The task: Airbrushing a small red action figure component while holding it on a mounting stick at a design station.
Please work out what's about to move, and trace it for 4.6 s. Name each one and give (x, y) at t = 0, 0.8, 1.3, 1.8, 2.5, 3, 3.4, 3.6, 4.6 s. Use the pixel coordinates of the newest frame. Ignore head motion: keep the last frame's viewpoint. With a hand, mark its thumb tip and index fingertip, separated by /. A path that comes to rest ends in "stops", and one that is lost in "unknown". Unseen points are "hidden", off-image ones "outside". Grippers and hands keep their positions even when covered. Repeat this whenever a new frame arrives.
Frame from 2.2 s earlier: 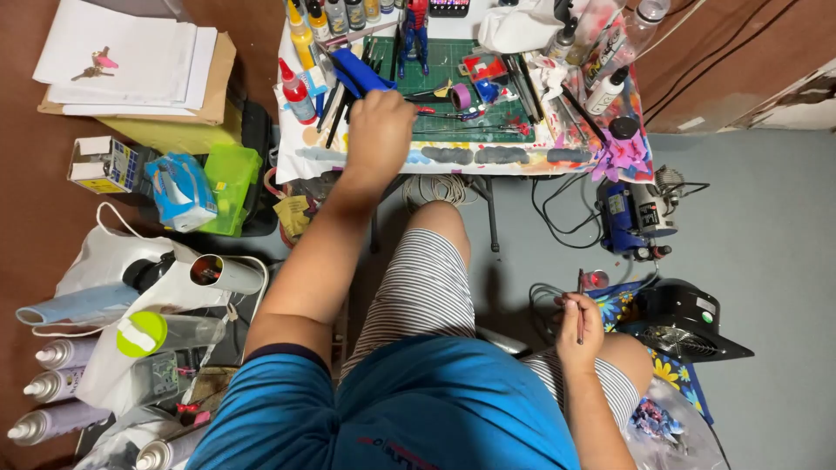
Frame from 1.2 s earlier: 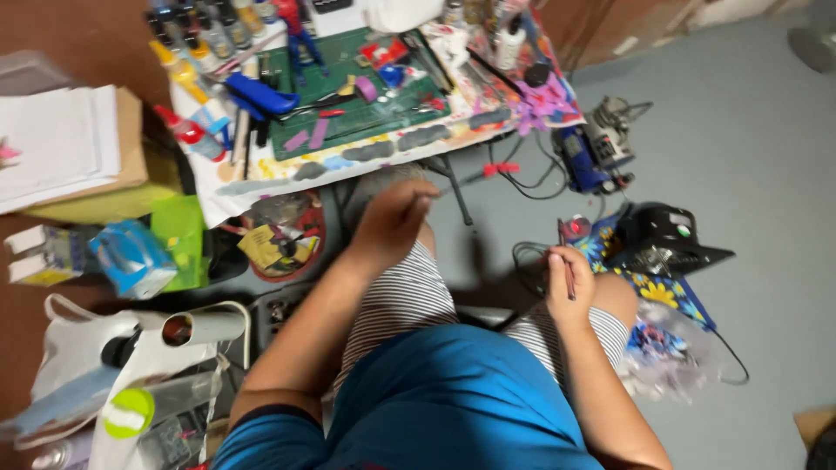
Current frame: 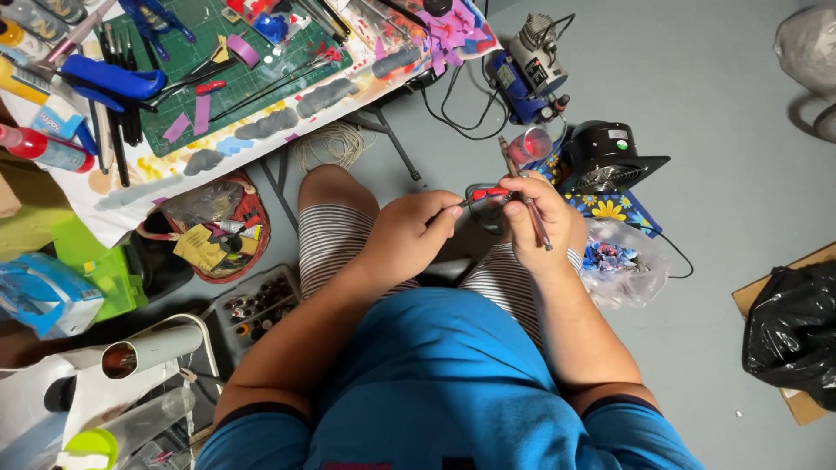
metal airbrush with paint cup: (525, 193) (566, 199) (566, 202) (563, 207) (555, 209) stops
red and blue figure part on long stick: (486, 193) (457, 168) (466, 162) (482, 164) stops
left hand: (454, 207)/(465, 205) (443, 192)/(447, 200) (450, 182)/(450, 183) (464, 180)/(457, 177) stops
right hand: (510, 201)/(507, 183) (555, 189)/(565, 171) (555, 194)/(566, 179) (549, 199)/(560, 183) (542, 203)/(554, 189) stops

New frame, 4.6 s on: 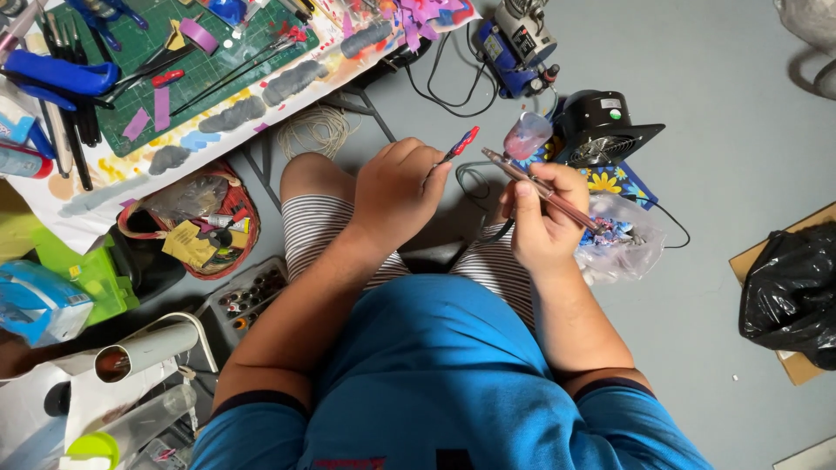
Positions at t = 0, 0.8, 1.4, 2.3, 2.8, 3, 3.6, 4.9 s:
right hand: (524, 182)/(537, 168) (532, 176)/(546, 161) (529, 180)/(542, 167) (511, 190)/(522, 176) (511, 190)/(522, 175) (511, 189)/(522, 174) (515, 187)/(527, 172) (540, 178)/(551, 158)

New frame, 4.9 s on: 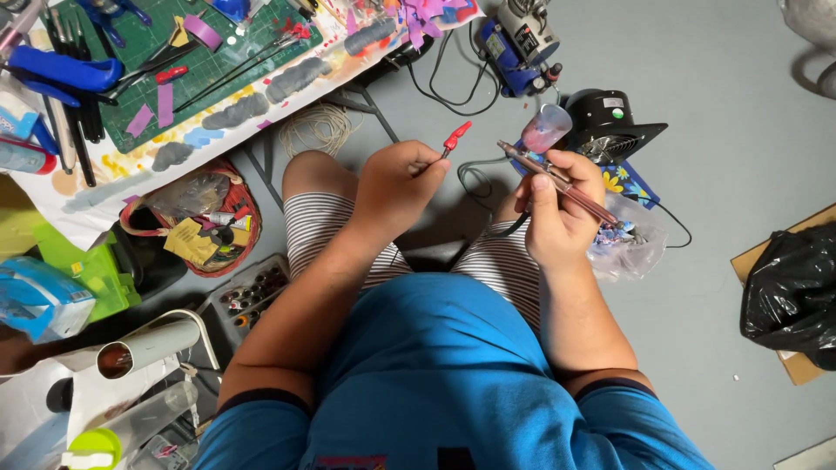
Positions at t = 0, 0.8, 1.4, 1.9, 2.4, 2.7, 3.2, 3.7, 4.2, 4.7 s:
metal airbrush with paint cup: (556, 181) (551, 187) (546, 192) (546, 192) (544, 192) (544, 192) (547, 191) (556, 198) (511, 194) (507, 197)
red and blue figure part on long stick: (456, 137) (461, 143) (463, 145) (463, 145) (463, 146) (464, 146) (463, 147) (439, 138) (181, 57) (199, 66)
left hand: (439, 162)/(441, 166) (438, 162)/(431, 155) (436, 161)/(431, 153) (437, 162)/(431, 154) (437, 162)/(430, 156) (436, 162)/(431, 157) (436, 163)/(431, 157) (416, 154)/(410, 144) (168, 78)/(171, 79) (159, 72)/(162, 74)
right hand: (544, 175)/(554, 156) (533, 179)/(543, 162) (529, 185)/(541, 169) (528, 187)/(540, 171) (528, 187)/(539, 173) (527, 186)/(538, 173) (529, 185)/(541, 170) (537, 184)/(540, 170) (501, 191)/(488, 189) (494, 194)/(482, 191)

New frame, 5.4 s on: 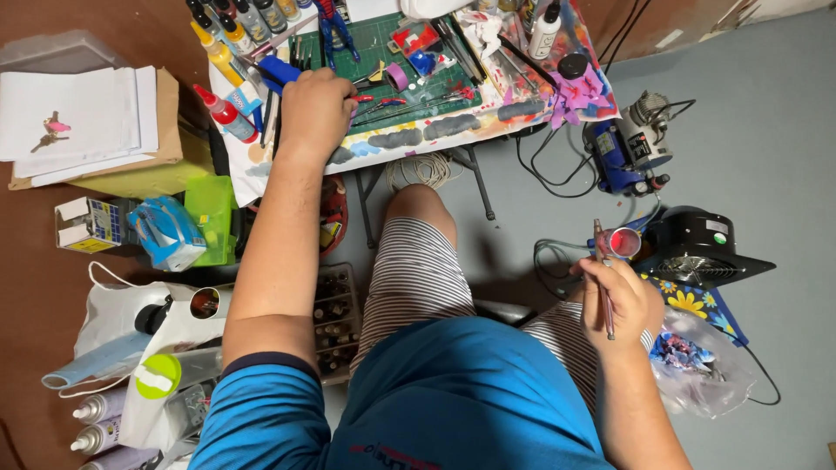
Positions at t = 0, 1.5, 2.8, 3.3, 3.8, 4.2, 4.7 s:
metal airbrush with paint cup: (605, 277) (606, 267) (638, 281) (635, 282) (635, 282) (643, 280) (643, 281)
small red figure part on short holder: (362, 98) (577, 266) (579, 215) stops
left hand: (349, 99)/(351, 96) (562, 260)/(568, 267) (560, 221)/(562, 223) stops
right hand: (591, 272)/(582, 265) (580, 262)/(580, 260) (624, 276)/(641, 264) (620, 276)/(636, 265) (620, 276)/(637, 265) (631, 274)/(647, 265) (630, 275)/(648, 267)

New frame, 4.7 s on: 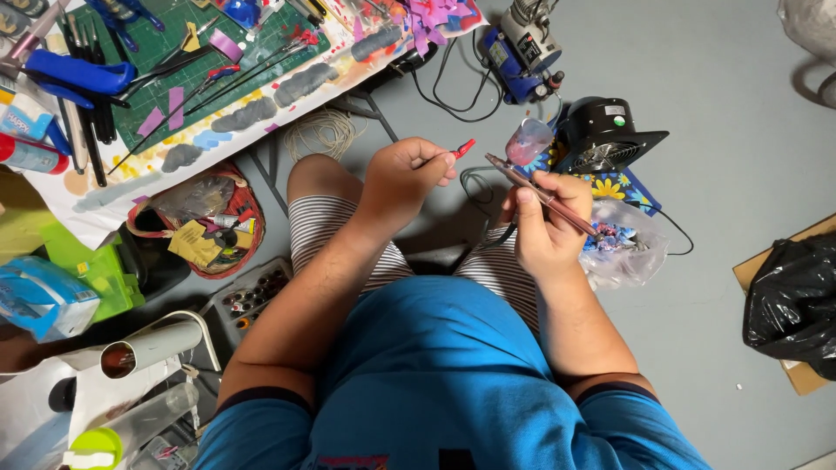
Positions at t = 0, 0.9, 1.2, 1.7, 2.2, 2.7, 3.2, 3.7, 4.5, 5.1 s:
metal airbrush with paint cup: (539, 193) (544, 184) (523, 176) (506, 180) (506, 185) (542, 172) (546, 198) (545, 197) (545, 198) (537, 196)
small red figure part on short holder: (464, 148) (464, 146) (476, 154) (470, 171) (480, 178) (469, 156) (466, 149) stops
left hand: (443, 159)/(451, 160) (448, 158)/(453, 157) (471, 168)/(469, 163) (471, 180)/(475, 173) (469, 175)/(473, 171) (453, 162)/(454, 156) (452, 158)/(452, 152) (453, 157)/(454, 156) stops
right hand: (526, 191)/(540, 178) (531, 180)/(535, 165) (494, 170)/(496, 157) (481, 176)/(483, 163) (482, 182)/(484, 167) (528, 171)/(526, 150) (530, 195)/(540, 175) (529, 192)/(540, 176) (528, 193)/(540, 177) (522, 192)/(532, 176)

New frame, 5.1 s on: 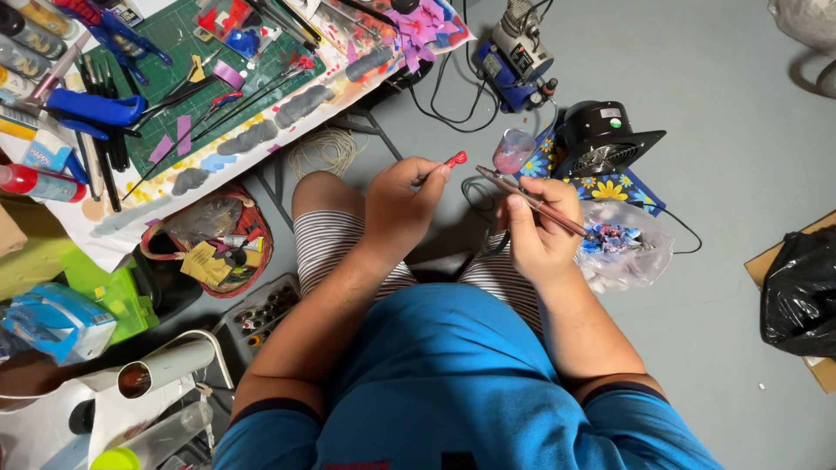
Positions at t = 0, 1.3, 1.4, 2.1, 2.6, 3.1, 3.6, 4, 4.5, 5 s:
metal airbrush with paint cup: (530, 200) (507, 210) (493, 212) (476, 216) (467, 214) (467, 217) (444, 211) (449, 216) (453, 211) (460, 201)
small red figure part on short holder: (456, 159) (193, 120) (161, 114) (168, 121) stops
red paint bottle: (37, 183) (37, 183) (37, 183) (37, 183) (37, 183) (24, 182) (360, 223) (393, 225) (401, 227) (412, 217)
left hand: (444, 168)/(447, 171) (185, 132)/(193, 135) (154, 127)/(155, 134) (164, 138)/(165, 144) (64, 200)/(51, 199) (45, 176)/(15, 176) (378, 235)/(359, 203) (406, 232)/(391, 205) (411, 237)/(400, 212) (421, 229)/(407, 201)
right hand: (516, 197)/(524, 181) (484, 209)/(476, 209) (477, 209)/(465, 210) (458, 215)/(448, 209) (456, 217)/(451, 217) (455, 219)/(447, 214) (416, 223)/(416, 211) (417, 218)/(425, 221) (424, 213)/(434, 222) (438, 209)/(444, 207)

